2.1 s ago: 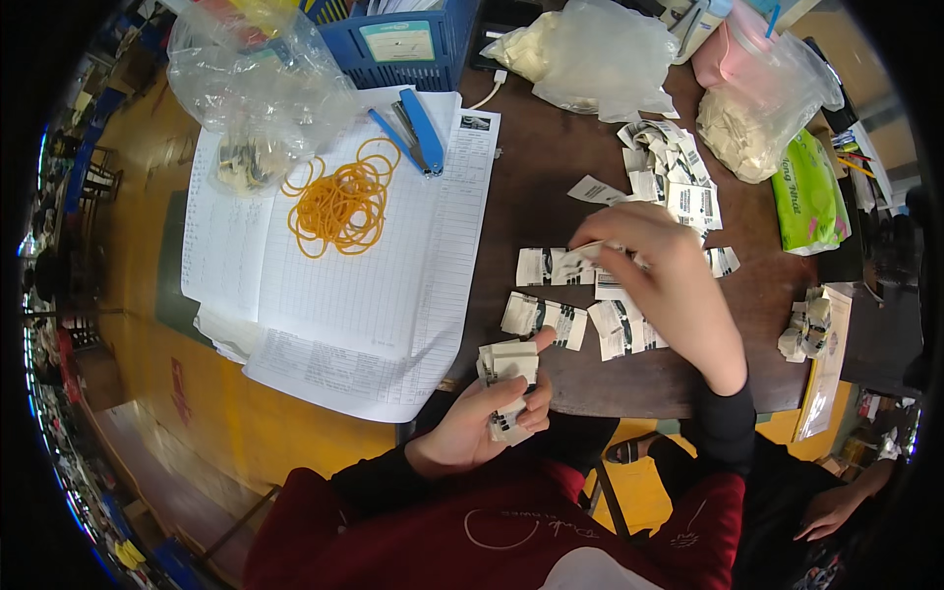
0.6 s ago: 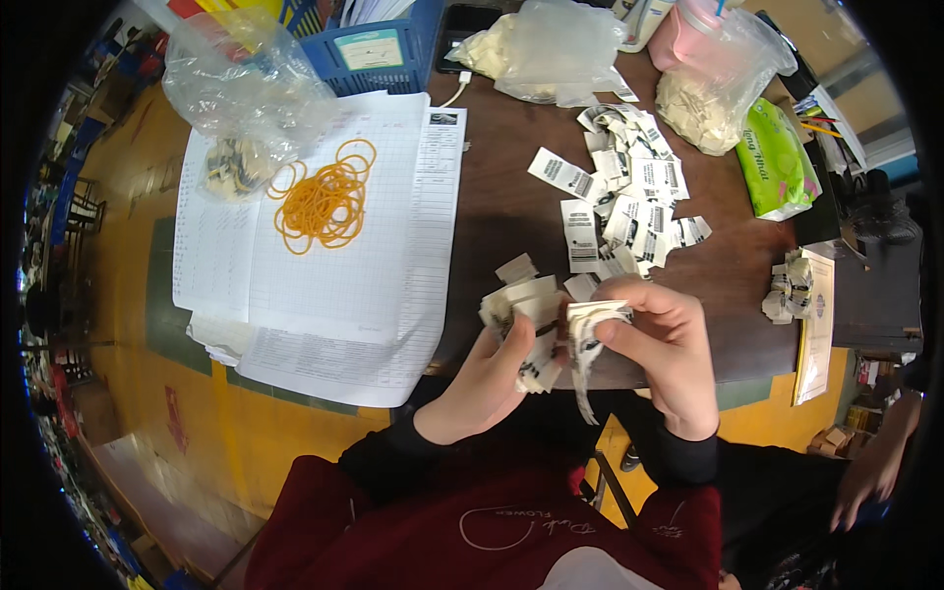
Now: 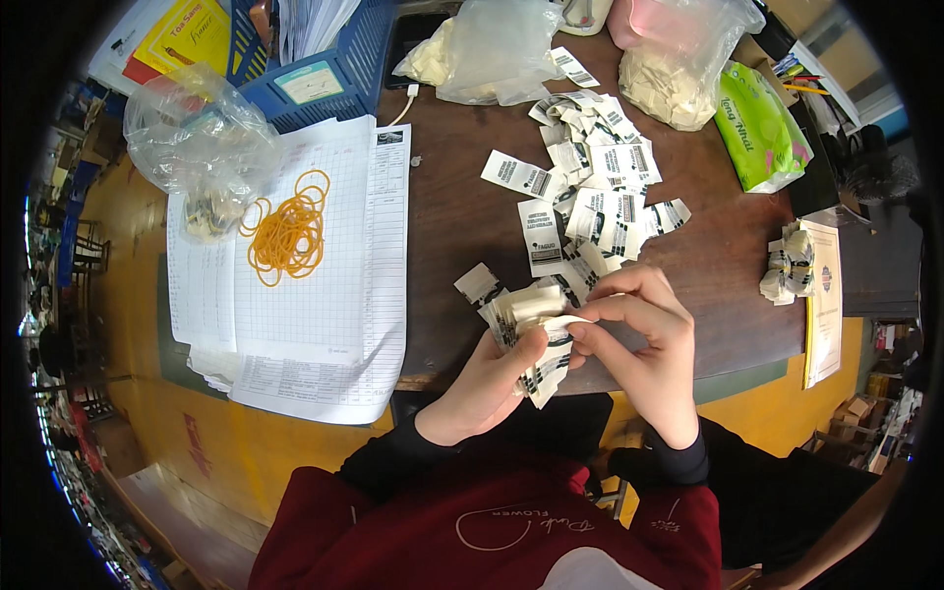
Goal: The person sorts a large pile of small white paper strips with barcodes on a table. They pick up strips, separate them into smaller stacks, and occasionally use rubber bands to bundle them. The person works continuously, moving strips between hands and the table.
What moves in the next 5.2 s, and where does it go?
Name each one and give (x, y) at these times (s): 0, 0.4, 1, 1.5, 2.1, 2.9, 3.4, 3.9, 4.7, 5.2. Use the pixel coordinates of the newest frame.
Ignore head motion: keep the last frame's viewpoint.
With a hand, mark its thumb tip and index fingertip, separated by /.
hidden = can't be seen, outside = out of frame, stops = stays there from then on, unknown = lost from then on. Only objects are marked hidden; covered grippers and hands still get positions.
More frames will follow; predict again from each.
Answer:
thick stack of white barcode labels: (529, 332) (539, 333) (546, 333) (536, 330) (578, 317) (585, 328) (488, 281) (482, 283) (490, 289) (492, 291)
small bunch of white barcode labels: (555, 351) (566, 352) (571, 344) (600, 329) (606, 274) hidden hidden hidden hidden hidden
left hand: (532, 324)/(566, 303) (525, 303)/(579, 301) (537, 308)/(580, 297) (536, 299)/(559, 290) (589, 299)/(617, 298) (611, 321)/(629, 324) (479, 274)/(531, 274) (465, 255)/(513, 277) (493, 260)/(524, 286) (498, 263)/(524, 285)
right hand: (581, 331)/(583, 313) (591, 335)/(591, 319) (586, 324)/(588, 305) (626, 299)/(623, 284) (607, 300)/(606, 271) (570, 341)/(560, 289) (678, 275)/(693, 214) (635, 202)/(634, 175) (616, 248)/(598, 202) (626, 178)/(624, 145)

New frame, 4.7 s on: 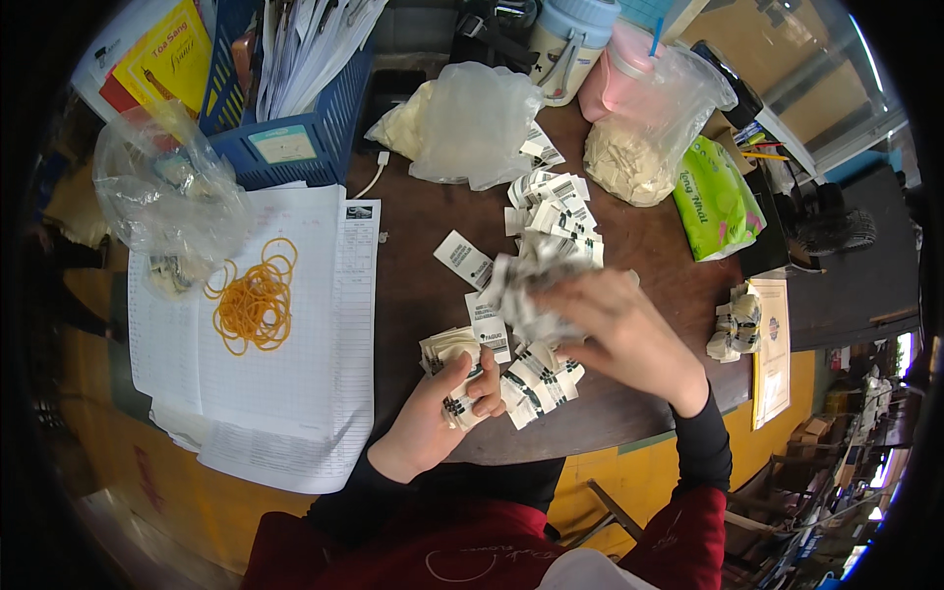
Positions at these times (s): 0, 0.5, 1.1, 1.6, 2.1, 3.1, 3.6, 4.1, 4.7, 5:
thick stack of white barcode labels: (456, 372) (458, 373) (458, 374) (458, 372) (480, 388) (504, 383) (502, 383) (496, 383) (507, 383) (506, 384)
loose bunch of white barcode labels: hidden (572, 235) (631, 232) (642, 328) (691, 301) (616, 357) (632, 359) (607, 366) (607, 378) (547, 390)
left hand: (460, 347)/(487, 368) (464, 349)/(487, 366) (465, 349)/(488, 366) (458, 349)/(481, 364) (473, 378)/(499, 384) (529, 385)/(528, 384) (527, 386)/(525, 386) (520, 381)/(521, 384) (508, 377)/(543, 363) (524, 391)/(534, 362)
right hand: (573, 329)/(559, 289) (583, 256)/(583, 222) (657, 250)/(654, 228) (669, 318)/(663, 319) (711, 315)/(701, 309) (639, 362)/(645, 341) (645, 360)/(646, 337) (608, 371)/(623, 342) (617, 373)/(616, 360) (562, 386)/(555, 357)

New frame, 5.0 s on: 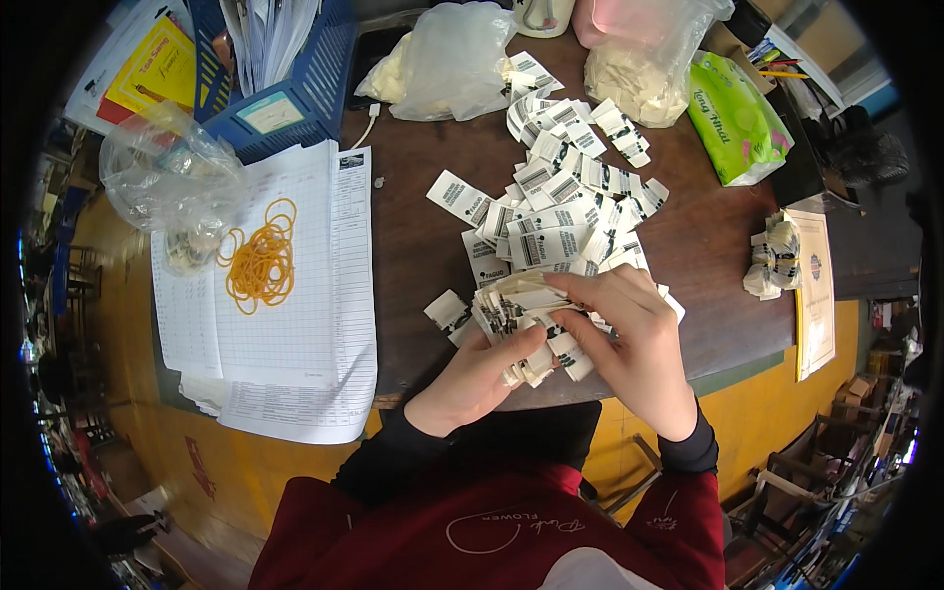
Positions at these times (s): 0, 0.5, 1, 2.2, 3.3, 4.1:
thick stack of white barcode labels: (515, 322) (510, 324) (521, 329) (489, 315) (507, 321) (514, 320)
fanned bunch of white barcode labels: hidden hidden hidden (623, 280) (699, 274) (683, 304)
left hand: (532, 327)/(547, 297) (507, 316)/(545, 289) (516, 317)/(559, 300) (471, 325)/(524, 283) (510, 326)/(541, 303) (513, 334)/(544, 297)
right hand: (574, 320)/(562, 286) (547, 331)/(553, 275) (562, 338)/(560, 317) (634, 301)/(646, 278) (688, 292)/(692, 285) (688, 316)/(688, 288)

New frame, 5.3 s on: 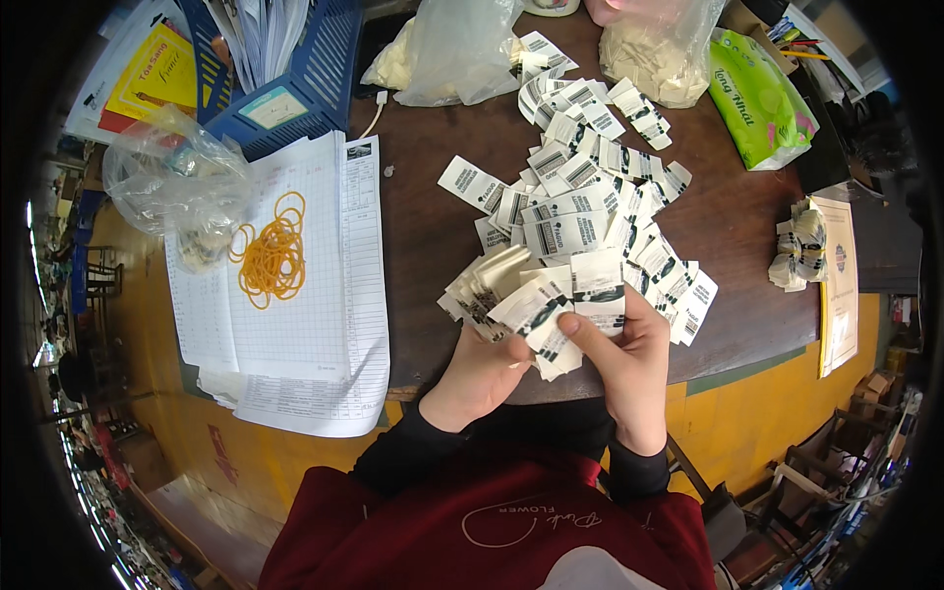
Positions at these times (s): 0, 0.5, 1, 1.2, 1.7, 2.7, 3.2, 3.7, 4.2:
thick stack of white barcode labels: (493, 292) (502, 295) (517, 306) (518, 312) (522, 303) (538, 320) (538, 325) (514, 311) (516, 313)
fanned bunch of white barcode labels: (565, 307) (562, 320) (553, 321) (559, 324) (579, 368) hidden hidden hidden hidden
left hand: (517, 343)/(534, 266) (530, 320)/(544, 276) (530, 337)/(553, 280) (515, 300)/(545, 276) (524, 319)/(550, 277) (552, 372)/(579, 301) (530, 347)/(583, 308) (507, 316)/(558, 289) (506, 313)/(562, 287)
right hand: (565, 321)/(569, 285) (572, 327)/(572, 292) (565, 321)/(570, 300) (569, 317)/(572, 304) (596, 345)/(598, 328) (575, 334)/(615, 241) (620, 265)/(618, 215) (588, 248)/(581, 217) (587, 238)/(587, 222)

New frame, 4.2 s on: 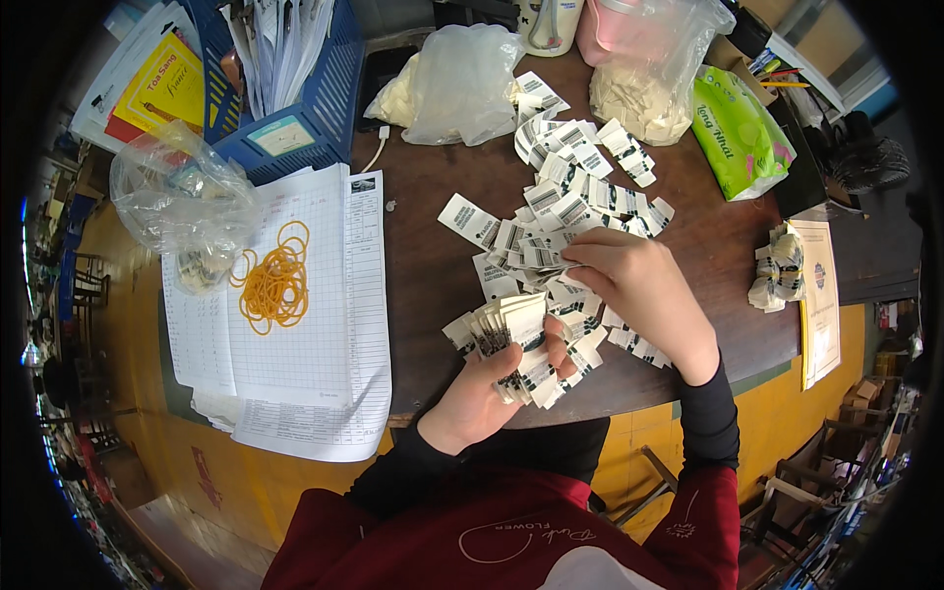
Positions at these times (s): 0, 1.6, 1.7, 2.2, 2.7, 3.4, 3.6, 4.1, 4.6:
thick stack of white barcode labels: (513, 342) (509, 342) (508, 337) (502, 330) (496, 328) (496, 330) (509, 338) (510, 339) (527, 353)
loose bunch of white barcode labels: (549, 258) (659, 269) (658, 258) (629, 257) (629, 257) (629, 257) (629, 257) hidden hidden
small bunch of white barcode labels: hidden hidden hidden (580, 326) (562, 321) (639, 322) (637, 320) (546, 333) hidden
left hand: (506, 342)/(555, 318) (485, 341)/(543, 321) (486, 340)/(544, 317) (474, 320)/(527, 310) (488, 313)/(528, 309) (496, 314)/(534, 312) (514, 340)/(551, 321) (501, 349)/(539, 311) (539, 346)/(566, 326)
right hand: (578, 271)/(577, 257) (693, 267)/(681, 276) (686, 265)/(673, 271) (662, 298)/(665, 287) (561, 337)/(584, 314) (653, 339)/(657, 312) (651, 342)/(650, 321) (543, 355)/(548, 321) (553, 413)/(544, 313)

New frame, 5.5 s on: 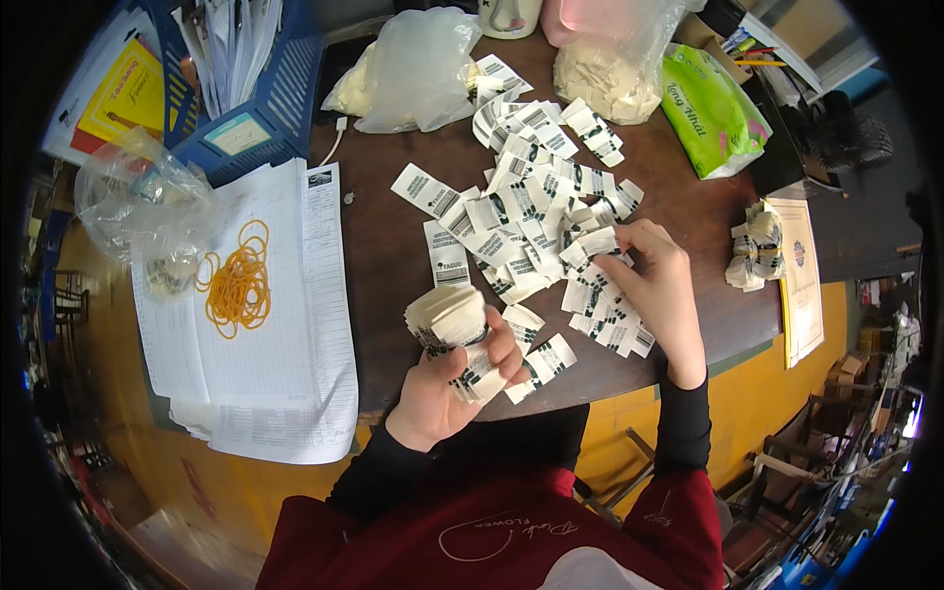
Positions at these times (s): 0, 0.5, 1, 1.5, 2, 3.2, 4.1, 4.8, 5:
thick stack of white barcode labels: (456, 339) (438, 332) (454, 325) (468, 327) (472, 329) (472, 337) (461, 325) (466, 321) (471, 324)
white barcode label strip: hidden hidden (564, 238) (605, 200) (640, 198) (527, 326) (485, 306) (490, 293) (520, 292)
left hand: (452, 357)/(494, 311) (399, 327)/(459, 302) (423, 328)/(486, 300) (451, 323)/(502, 299) (463, 331)/(510, 303) (503, 355)/(516, 303) (460, 345)/(499, 296) (468, 343)/(501, 294) (490, 346)/(513, 294)
right hand: (612, 258)/(618, 244) (537, 300)/(528, 274) (591, 250)/(592, 244) (637, 208)/(637, 217) (661, 228)/(664, 220) (542, 325)/(549, 310) (537, 368)/(512, 340) (537, 352)/(513, 333) (572, 321)/(553, 294)

